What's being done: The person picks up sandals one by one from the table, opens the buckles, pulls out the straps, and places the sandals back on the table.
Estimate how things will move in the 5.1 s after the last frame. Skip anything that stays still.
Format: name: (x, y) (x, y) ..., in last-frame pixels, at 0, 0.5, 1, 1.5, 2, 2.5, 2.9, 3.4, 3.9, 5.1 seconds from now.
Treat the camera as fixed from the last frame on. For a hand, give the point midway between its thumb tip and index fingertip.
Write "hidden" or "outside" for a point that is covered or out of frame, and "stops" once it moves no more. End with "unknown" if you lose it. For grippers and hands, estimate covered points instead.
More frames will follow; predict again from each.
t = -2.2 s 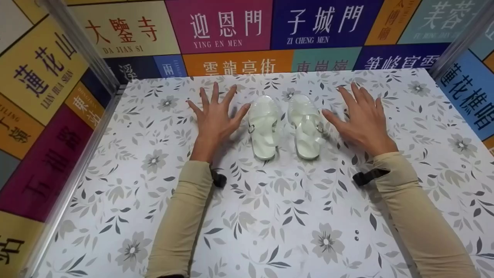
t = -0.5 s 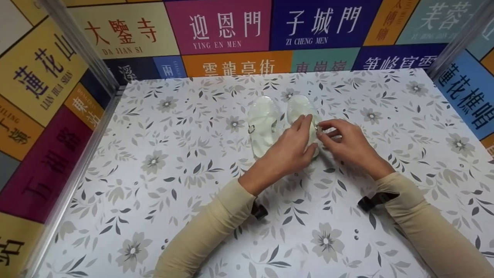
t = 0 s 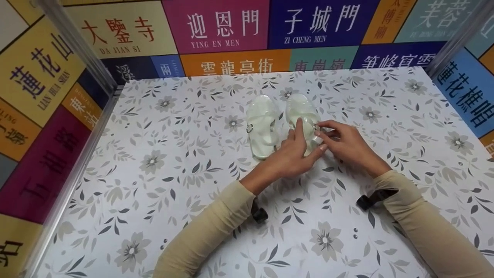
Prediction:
pale green jelly sandal: (305, 125) (307, 127) (310, 134) (308, 151) (308, 154) stops
left hand: (315, 127) (318, 128) (326, 141) (321, 162) (321, 153) (326, 153) (325, 157) stops
right hand: (319, 125) (320, 127) (327, 139) (326, 157) (326, 160) (332, 161) stops

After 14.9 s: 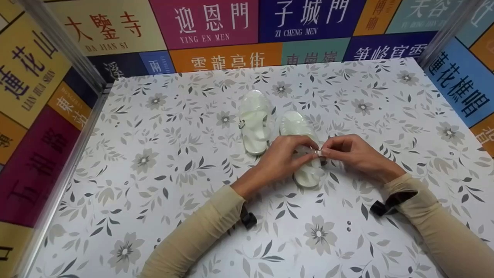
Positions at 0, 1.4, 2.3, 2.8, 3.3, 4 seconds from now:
left hand: (322, 149) (324, 149) (325, 150) (327, 151) (322, 148) (317, 137)

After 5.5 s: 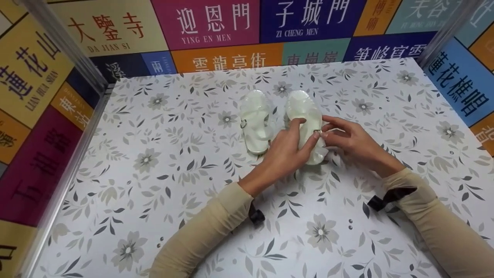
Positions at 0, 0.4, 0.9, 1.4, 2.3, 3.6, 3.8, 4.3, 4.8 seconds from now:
pale green jelly sandal: (307, 127) (309, 114) stops
pale green jelly sandal: (256, 122) (256, 122) (256, 122) (256, 122) (257, 122) (277, 140) (279, 146) stops
left hand: (316, 123) (320, 107) (316, 109) (291, 87) (251, 111) (276, 137) (278, 143) (276, 143) (269, 143)
right hand: (326, 123) (326, 111) (323, 114) (309, 97) (265, 121) (289, 144) (291, 148) (292, 141) (271, 145)

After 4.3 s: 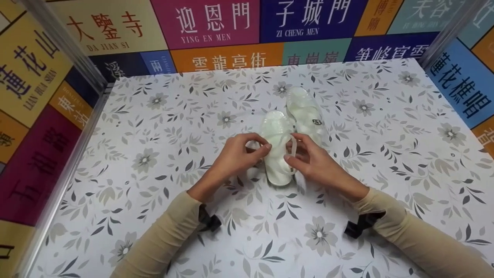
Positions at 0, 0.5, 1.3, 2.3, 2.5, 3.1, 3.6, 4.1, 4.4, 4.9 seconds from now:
right hand: (291, 142) (270, 146) (271, 150) (273, 149) (273, 149) (275, 150) (277, 148) stops

